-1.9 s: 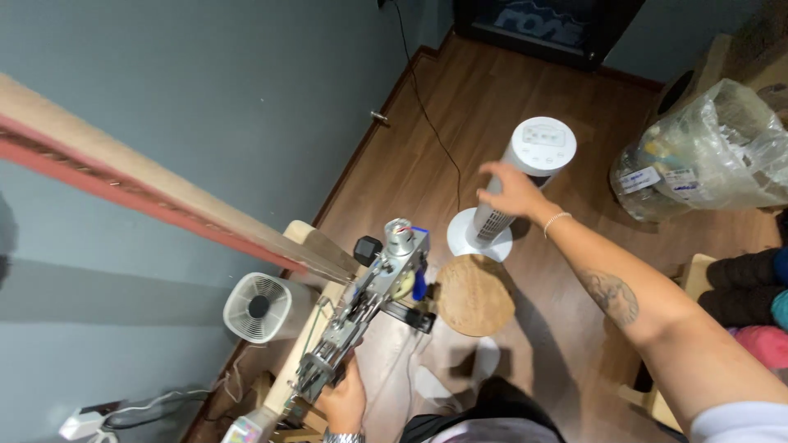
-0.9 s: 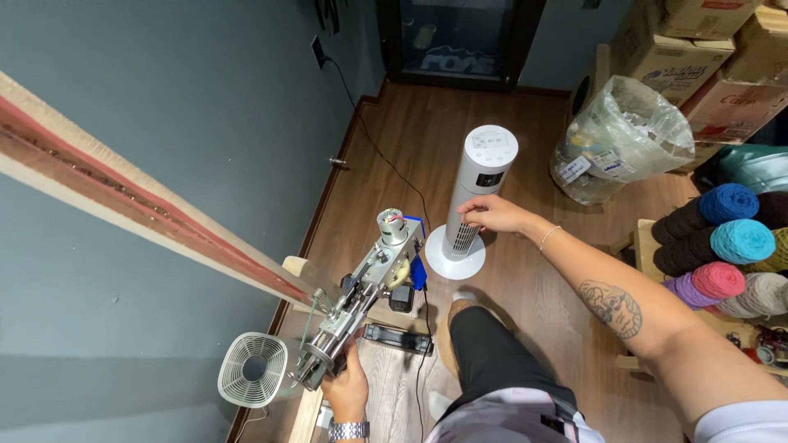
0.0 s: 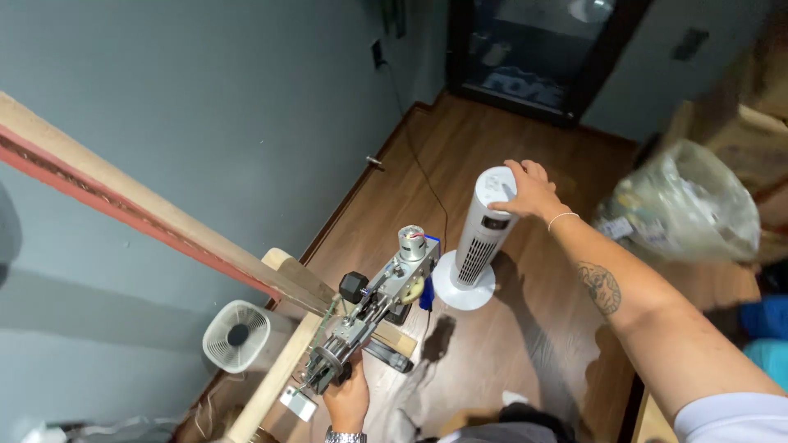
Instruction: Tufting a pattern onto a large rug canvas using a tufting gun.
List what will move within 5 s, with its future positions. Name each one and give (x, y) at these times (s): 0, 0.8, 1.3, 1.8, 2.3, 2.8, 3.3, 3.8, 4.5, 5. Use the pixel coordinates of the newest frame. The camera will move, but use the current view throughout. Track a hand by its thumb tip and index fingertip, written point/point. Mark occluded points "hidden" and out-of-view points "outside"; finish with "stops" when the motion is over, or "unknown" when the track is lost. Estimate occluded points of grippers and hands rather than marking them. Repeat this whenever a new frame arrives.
silver and blue tufting gun: (378, 302) (386, 357) (363, 379) (373, 370) (373, 390) outside outside outside outside outside
white tower fan: (483, 237) (498, 219) (489, 229) (478, 248) (470, 259) (480, 261) (480, 261) (480, 261) hidden hidden
left hand: (357, 348)/(357, 340) (400, 418)/(393, 412) (382, 436)/(375, 430) (391, 430)/(384, 425) outside/(392, 442) outside outside outside outside outside
right hand: (491, 211)/(505, 164) (516, 204)/(493, 157) (504, 209)/(489, 163) (493, 225)/(474, 176) (483, 241)/(462, 190) (443, 275)/(420, 229) outside outside outside outside

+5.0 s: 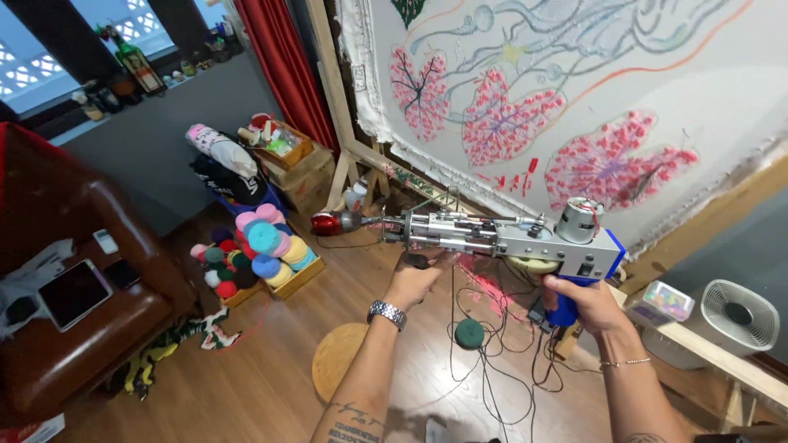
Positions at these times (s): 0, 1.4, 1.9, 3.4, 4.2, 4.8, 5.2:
silver and blue tufting gun: (511, 241) (408, 181) (470, 162) (472, 14) (448, 70) (488, 104) (485, 132)
left hand: (456, 257)/(456, 255) (366, 176)/(365, 179) (433, 165)/(435, 166) (438, 34)/(442, 42) (411, 72)/(416, 78) (446, 112)/(447, 115) (449, 132)/(451, 133)
right hand: (547, 282)/(548, 282) (424, 219)/(428, 227) (487, 188)/(492, 195) (486, 31)/(492, 41) (459, 91)/(466, 99) (501, 125)/(513, 129) (503, 157)/(514, 160)

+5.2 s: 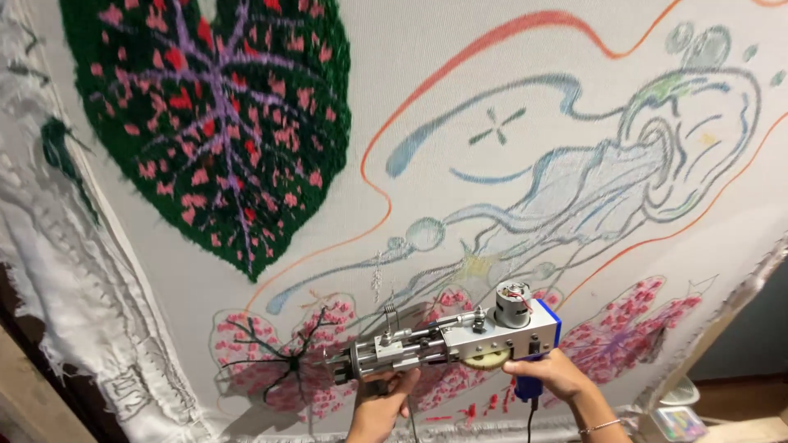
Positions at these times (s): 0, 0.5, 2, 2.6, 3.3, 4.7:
silver and blue tufting gun: (456, 340) (435, 363) (415, 395) (434, 404) (436, 405) outside
left hand: (412, 375)/(409, 372) (391, 392)/(397, 385) (361, 426)/(375, 417) (382, 430)/(393, 423) (387, 433)/(395, 433) outside
right hand: (510, 367)/(508, 354) (475, 383)/(472, 371) (465, 431)/(460, 422) outside/(480, 437) outside outside

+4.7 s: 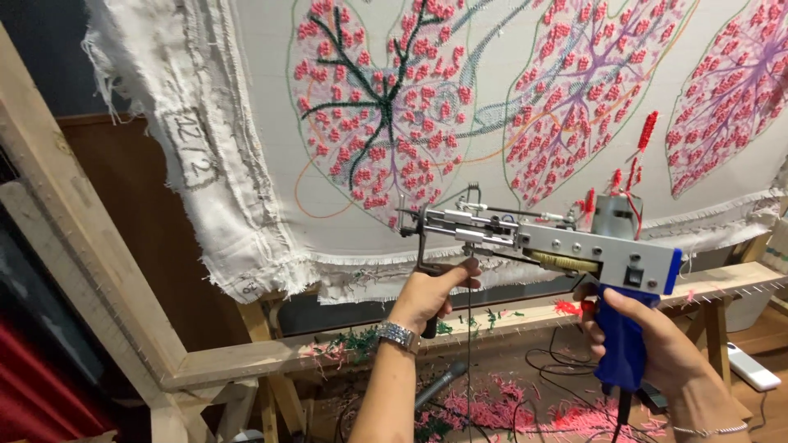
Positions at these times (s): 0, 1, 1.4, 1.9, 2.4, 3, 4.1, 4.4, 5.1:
silver and blue tufting gun: (538, 242) (550, 270) (541, 266) (539, 265) (520, 253) (521, 260) (507, 289) (497, 292) (495, 289)
left hand: (467, 266)/(476, 271) (481, 279)/(486, 291) (467, 280)/(474, 296) (465, 283)/(473, 298) (454, 264)/(460, 279) (454, 263)/(457, 275) (440, 293)/(417, 315) (428, 292)/(408, 308) (427, 291)/(400, 303)
right hand: (611, 293)/(591, 304) (605, 332)/(597, 341) (599, 334)/(591, 343) (601, 331)/(584, 334) (569, 312)/(571, 322) (569, 315)/(570, 320) (545, 367)/(550, 355) (536, 370)/(539, 353) (529, 370)/(530, 349)

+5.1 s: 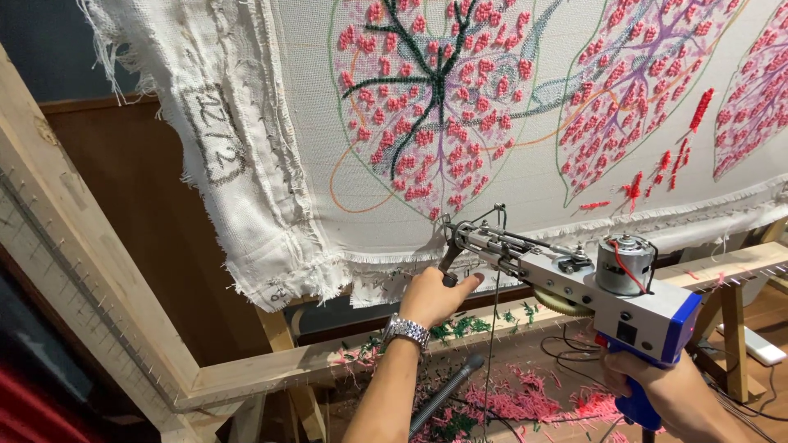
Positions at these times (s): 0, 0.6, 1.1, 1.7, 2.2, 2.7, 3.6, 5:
silver and blue tufting gun: (557, 276) (544, 271) (502, 289) (490, 288) (496, 284) (499, 281) (501, 262) (500, 240)
left hand: (480, 281)/(445, 295) (465, 278)/(441, 287) (421, 254)/(404, 254) (410, 254)/(397, 245) (410, 249)/(397, 240) (411, 246)/(396, 237) (406, 226)/(386, 222) (412, 199)/(394, 197)
right hand: (606, 362)/(600, 338) (583, 353)/(583, 339) (515, 365)/(525, 355) (505, 373)/(507, 345) (511, 370)/(516, 344) (516, 367)/(522, 339) (508, 351)/(508, 332) (515, 326)/(524, 313)

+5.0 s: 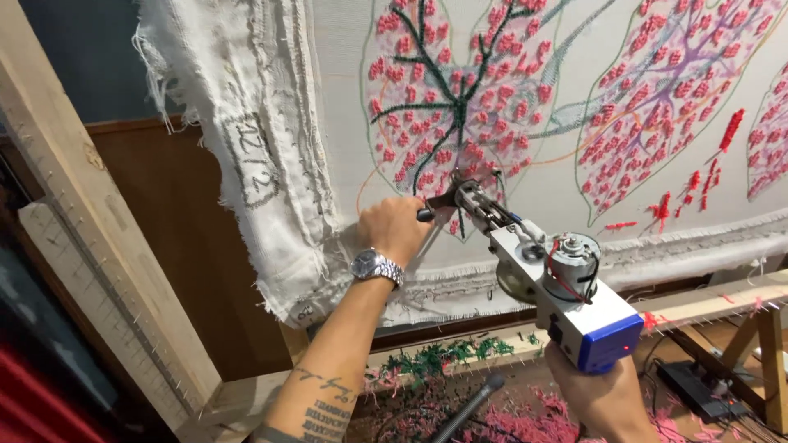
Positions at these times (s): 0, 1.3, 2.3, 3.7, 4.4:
silver and blue tufting gun: (532, 261) (546, 228) (591, 223) (613, 283) (587, 221)
left hand: (441, 217)/(421, 215) (440, 191)/(418, 193) (478, 230)/(451, 226) (529, 309)/(518, 282) (501, 271)/(517, 277)
right hand: (549, 351)/(558, 338) (560, 314)/(550, 300) (625, 328)/(632, 312) (721, 372)/(687, 347) (645, 302)/(591, 287)

